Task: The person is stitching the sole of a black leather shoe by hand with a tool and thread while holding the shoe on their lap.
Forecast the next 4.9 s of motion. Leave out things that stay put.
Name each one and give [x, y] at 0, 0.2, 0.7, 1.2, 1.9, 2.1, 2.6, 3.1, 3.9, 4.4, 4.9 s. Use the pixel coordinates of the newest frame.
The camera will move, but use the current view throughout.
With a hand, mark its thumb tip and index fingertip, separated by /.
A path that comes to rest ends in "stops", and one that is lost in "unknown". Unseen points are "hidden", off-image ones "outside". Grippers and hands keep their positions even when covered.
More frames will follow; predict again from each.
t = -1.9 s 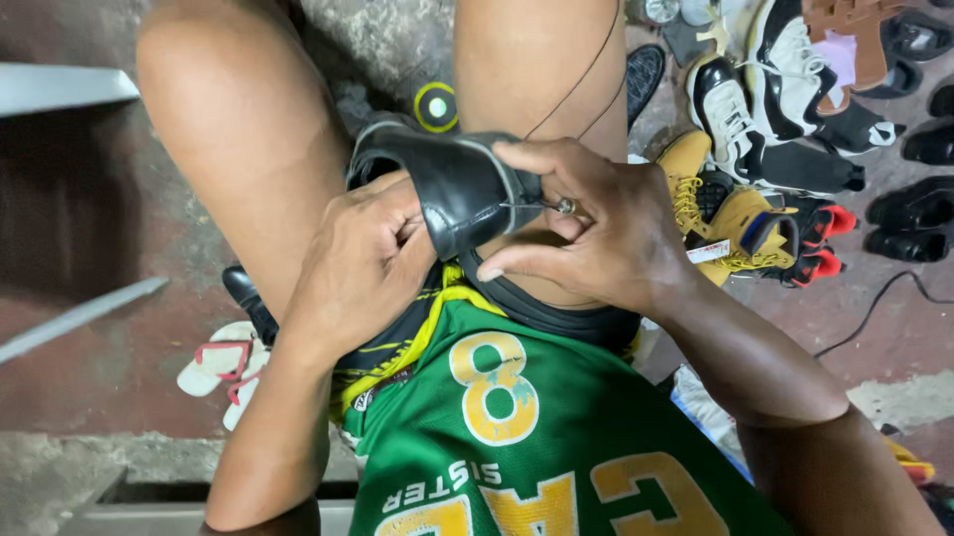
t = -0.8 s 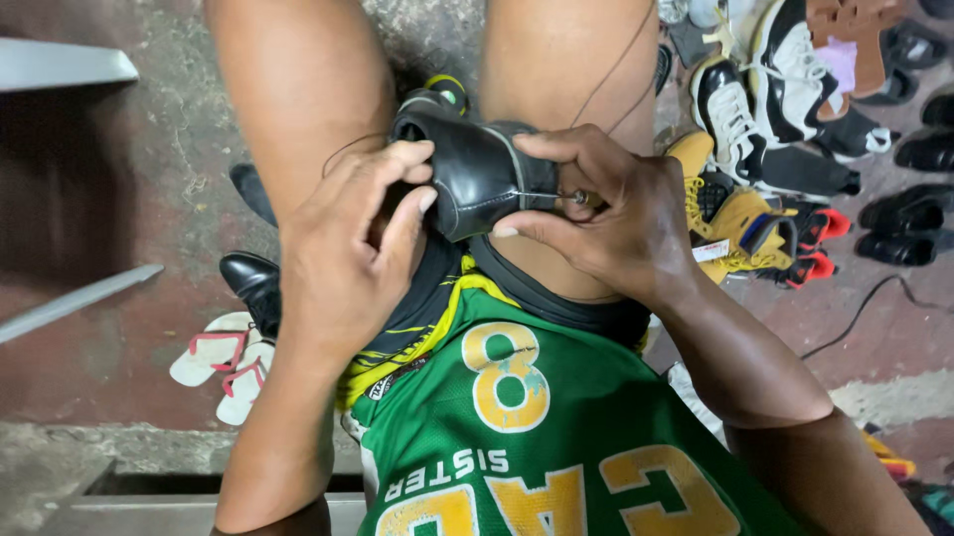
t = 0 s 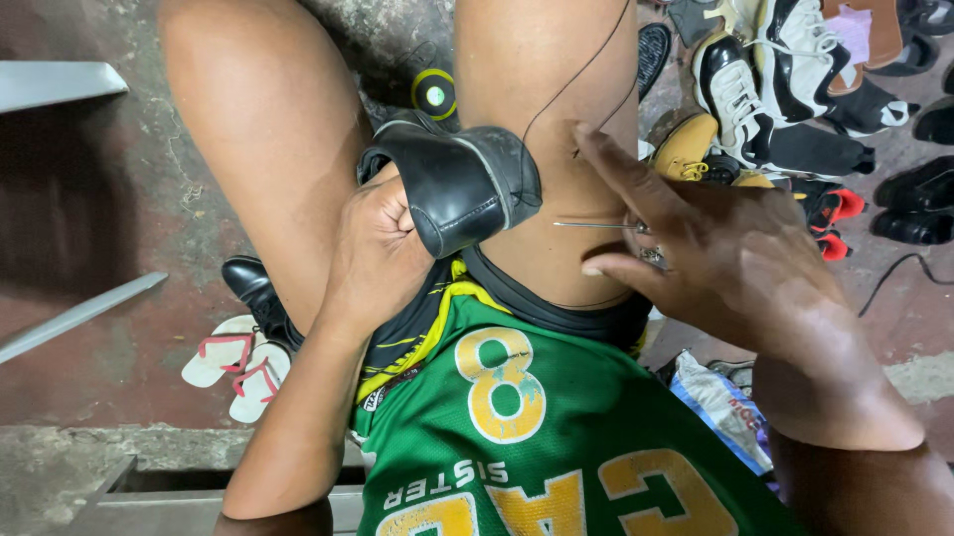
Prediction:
black leather shoe: [452, 179] [465, 174] [456, 176] [455, 174] [446, 163] [448, 154] [444, 135] [431, 128] [435, 138] [439, 143] [460, 138]
stitching awl: [638, 226] [591, 187] [679, 192] [674, 190] [665, 186] [662, 185] [596, 223] [573, 220] [539, 221] [540, 217] [634, 196]
black thread: [566, 86] [600, 66] [597, 190] [570, 72] [578, 65] [589, 171] [588, 128] [588, 128] [588, 128] [588, 128] [321, 239]
left hand: [458, 204]/[458, 195] [463, 209]/[467, 200] [449, 217]/[460, 184] [454, 222]/[451, 215] [446, 240]/[461, 200] [481, 218]/[479, 192] [481, 214]/[478, 185] [473, 212]/[470, 183] [499, 245]/[446, 138] [502, 235]/[466, 163] [280, 233]/[292, 247]
right hand: [584, 269]/[591, 124] [537, 244]/[558, 109] [608, 199]/[627, 197] [570, 161]/[590, 202] [617, 135]/[607, 188] [668, 140]/[615, 156] [582, 220]/[561, 190] [571, 220]/[536, 183] [568, 224]/[558, 221] [533, 219]/[540, 195] [599, 195]/[616, 187]

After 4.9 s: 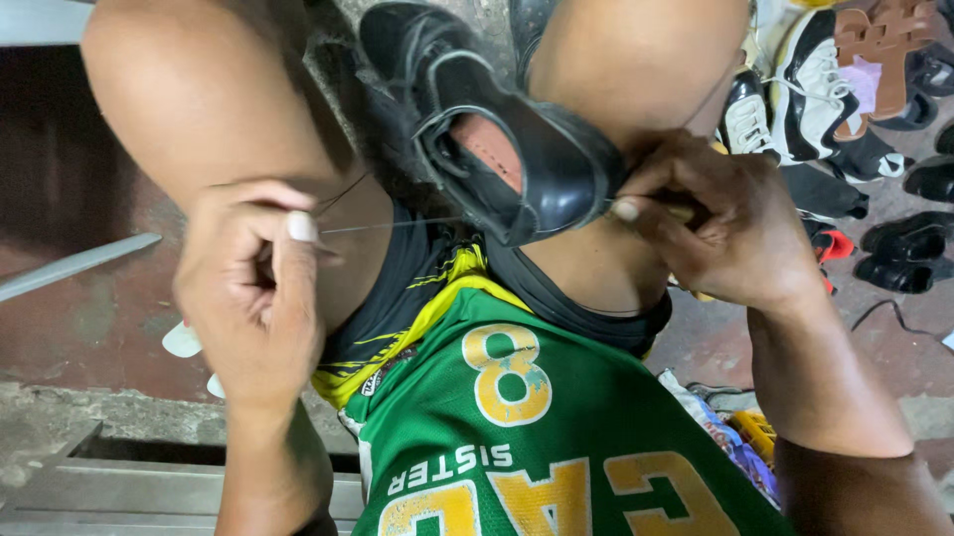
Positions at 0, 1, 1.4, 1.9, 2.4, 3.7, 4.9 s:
black leather shoe: [489, 134] [483, 132] [474, 141] [475, 142] [484, 147] [502, 115] [482, 127]
stitching awl: [659, 208] [633, 201] [587, 216] [581, 216] [614, 206] [616, 241] [573, 250]
black thread: [350, 226] [448, 196] [641, 123] [637, 130] [627, 125] [563, 232] [567, 214]
left hand: [302, 216]/[313, 231] [437, 181]/[463, 184] [479, 210]/[496, 214] [475, 219]/[487, 222] [493, 217]/[507, 213] [507, 238]/[515, 172] [560, 271]/[545, 118]
right hand: [623, 205]/[642, 198] [595, 204]/[610, 197] [586, 226]/[607, 213] [602, 231]/[608, 218] [573, 236]/[653, 209] [569, 256]/[586, 221] [600, 237]/[583, 191]

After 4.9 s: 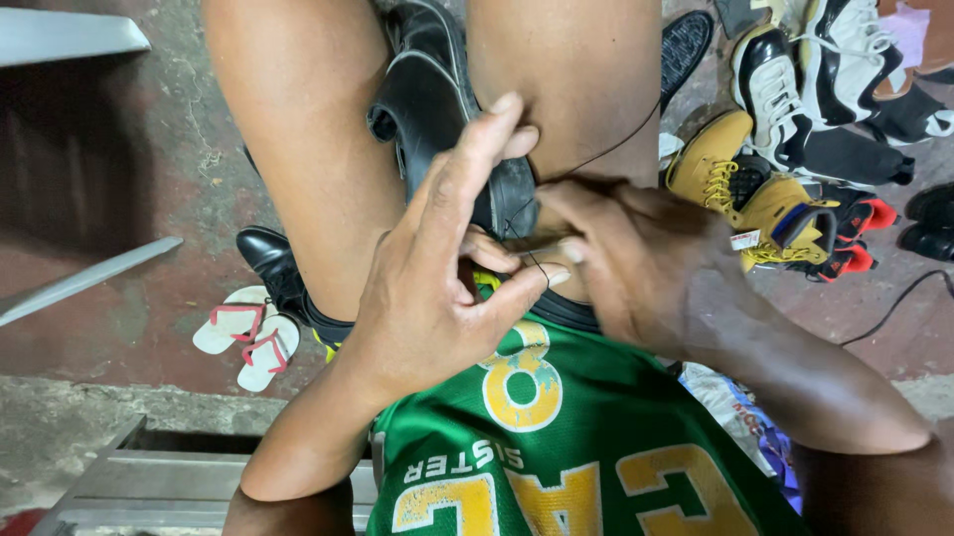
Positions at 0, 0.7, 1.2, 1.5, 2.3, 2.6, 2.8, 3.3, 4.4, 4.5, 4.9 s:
black leather shoe: [440, 127] [470, 149] [461, 147] [452, 153] [469, 153] [458, 161] [455, 158] [456, 165] [439, 113] [435, 108] [436, 116]
stitching awl: [552, 244] [595, 202] [583, 192] [582, 196] [611, 178] [655, 188] [607, 179] hidden [568, 191] [568, 188] [550, 186]
black thread: [540, 208] [641, 132] [362, 240] [296, 212] [342, 212] [579, 195] [593, 188] [614, 152] [603, 138] [604, 135] [612, 140]
left hand: [535, 267]/[498, 113] [446, 194]/[403, 225] [254, 225]/[231, 245] [440, 218]/[446, 178] [466, 197]/[461, 209] [460, 212]/[470, 175] [470, 214]/[482, 193] [479, 234]/[490, 210] [485, 185]/[471, 169] [486, 185]/[468, 167] [461, 186]/[462, 173]
right hand: [580, 229]/[556, 184] [511, 245]/[523, 159] [507, 231]/[518, 138] [510, 238]/[517, 141] [551, 235]/[586, 117] [595, 199]/[612, 195] [603, 171]/[599, 193] [572, 172]/[577, 201] [586, 200]/[563, 169] [589, 199]/[562, 169] [621, 228]/[570, 182]

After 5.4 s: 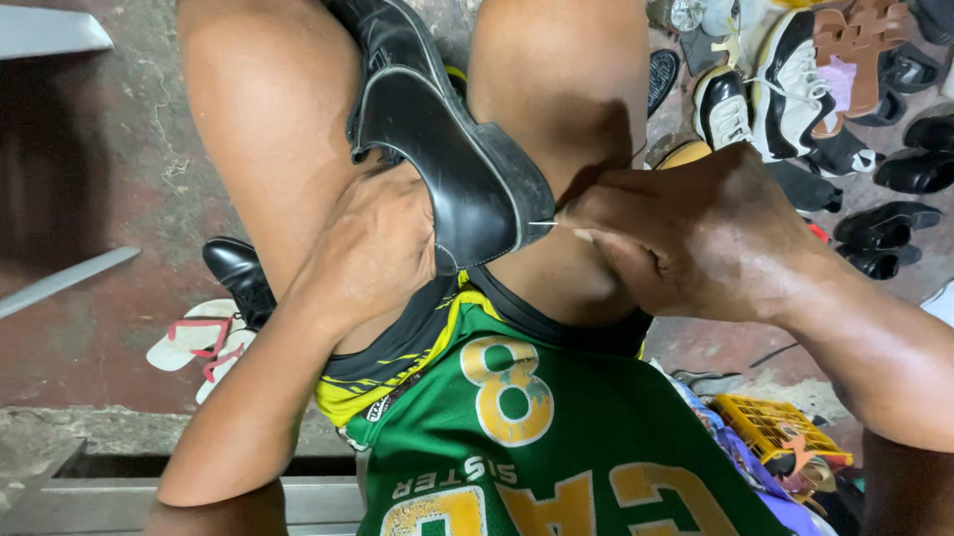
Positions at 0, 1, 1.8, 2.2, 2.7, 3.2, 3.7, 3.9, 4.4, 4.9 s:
black leather shoe: [440, 146] [451, 154] [504, 145] [454, 136] [437, 133] [437, 141] [449, 140] [447, 145] [451, 141] [454, 127]
stitching awl: [555, 225] [594, 215] [632, 206] [611, 203] [557, 211] [555, 217] [561, 218] [559, 226] [667, 212] [645, 229]
black thread: [638, 152] [354, 269] [504, 181] [349, 247] [637, 149] [637, 157] [636, 160] [636, 157] [590, 190] [575, 215]
left hand: [426, 220]/[437, 212] [277, 278]/[305, 281] [505, 239]/[505, 202] [387, 217]/[400, 221] [450, 209]/[449, 227] [460, 227]/[444, 240] [443, 232]/[448, 237] [445, 239]/[455, 241] [441, 213]/[463, 200] [548, 268]/[533, 238]
right hand: [604, 228]/[585, 219] [576, 220]/[600, 207] [620, 210]/[634, 201] [566, 204]/[593, 202] [565, 224]/[585, 213] [567, 232]/[588, 223] [586, 241]/[598, 232] [554, 251]/[604, 233] [598, 223]/[689, 208] [584, 242]/[666, 236]

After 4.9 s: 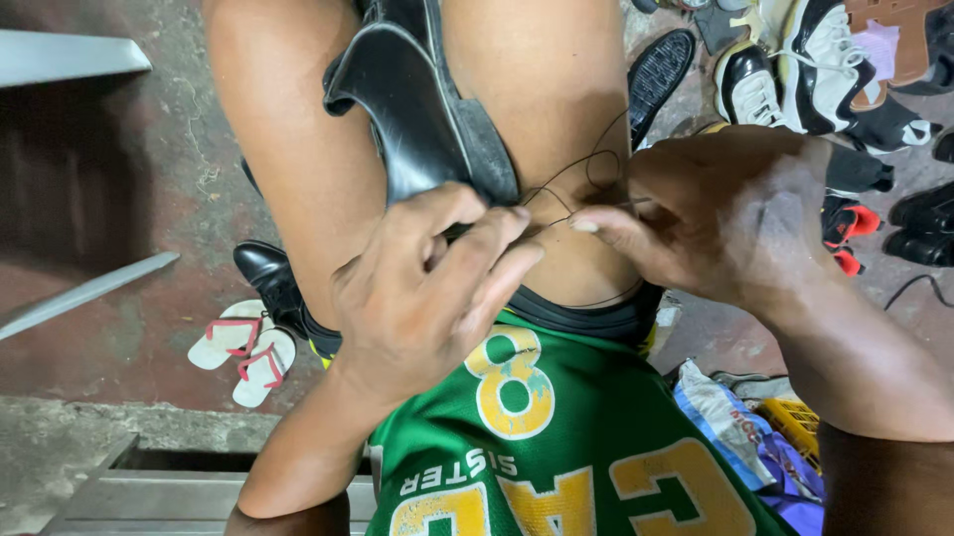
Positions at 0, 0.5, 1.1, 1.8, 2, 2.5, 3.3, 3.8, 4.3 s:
black leather shoe: [417, 107] [409, 106] [405, 98] [419, 103] [420, 121] [427, 123] [426, 133] [435, 124] [432, 127]
stitching awl: [634, 205] [596, 234] [669, 122] [555, 226] [575, 209] [571, 198] [622, 201] [585, 192] hidden
black thread: [555, 194] [508, 233] [548, 141] [520, 219] [534, 200] [328, 186] [521, 129] [531, 159] [590, 178]
left hand: [527, 249]/[505, 218] [447, 234]/[456, 177] [524, 260]/[442, 113] [431, 220]/[403, 152] [389, 193]/[396, 167] [400, 202]/[343, 240] [428, 209]/[433, 191] [415, 194]/[407, 194] [412, 196]/[400, 200]
right hand: [570, 222]/[656, 212] [547, 257]/[556, 229] [617, 117]/[632, 104] [555, 230]/[536, 179] [532, 252]/[537, 158] [486, 232]/[503, 160] [590, 253]/[599, 107] [548, 218]/[558, 166] [695, 186]/[733, 116]

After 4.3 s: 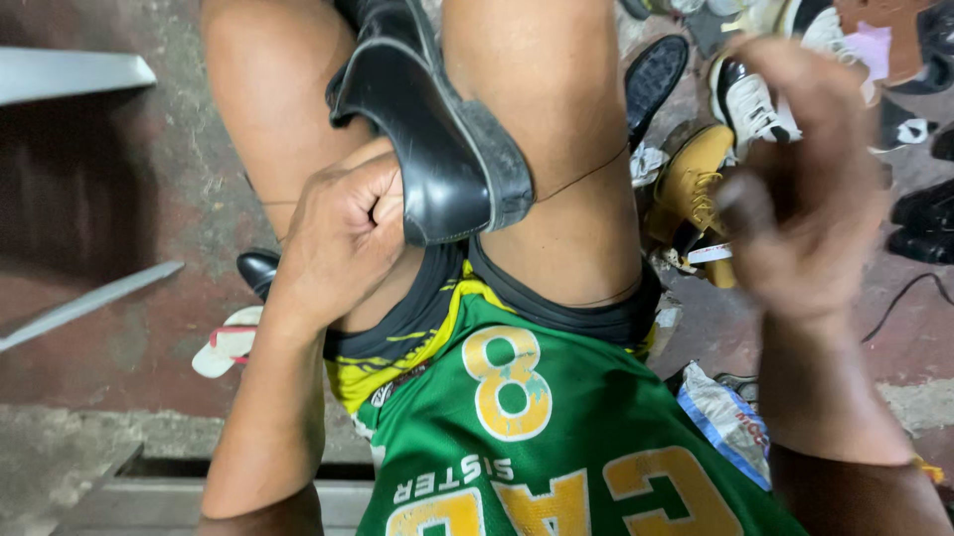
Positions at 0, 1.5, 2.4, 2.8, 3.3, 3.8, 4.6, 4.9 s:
stitching awl: hidden hidden [533, 213] [525, 196] [518, 208] [519, 199] [508, 224] [555, 208]
black thread: [581, 176] [542, 168] [265, 209] [267, 214] [270, 213] [281, 205] [284, 213] [271, 228]
left hand: [406, 195]/[393, 199] [422, 229]/[445, 211] [433, 192]/[428, 198] [428, 200]/[421, 195] [430, 202]/[425, 195] [434, 203]/[440, 189] [443, 219]/[446, 206] [330, 217]/[348, 227]
right hand: [687, 183]/[724, 112] [589, 136]/[593, 187] [575, 226]/[535, 196] [595, 225]/[547, 196] [591, 230]/[539, 198] [588, 249]/[544, 200] [530, 217]/[545, 221] [530, 214]/[556, 209]

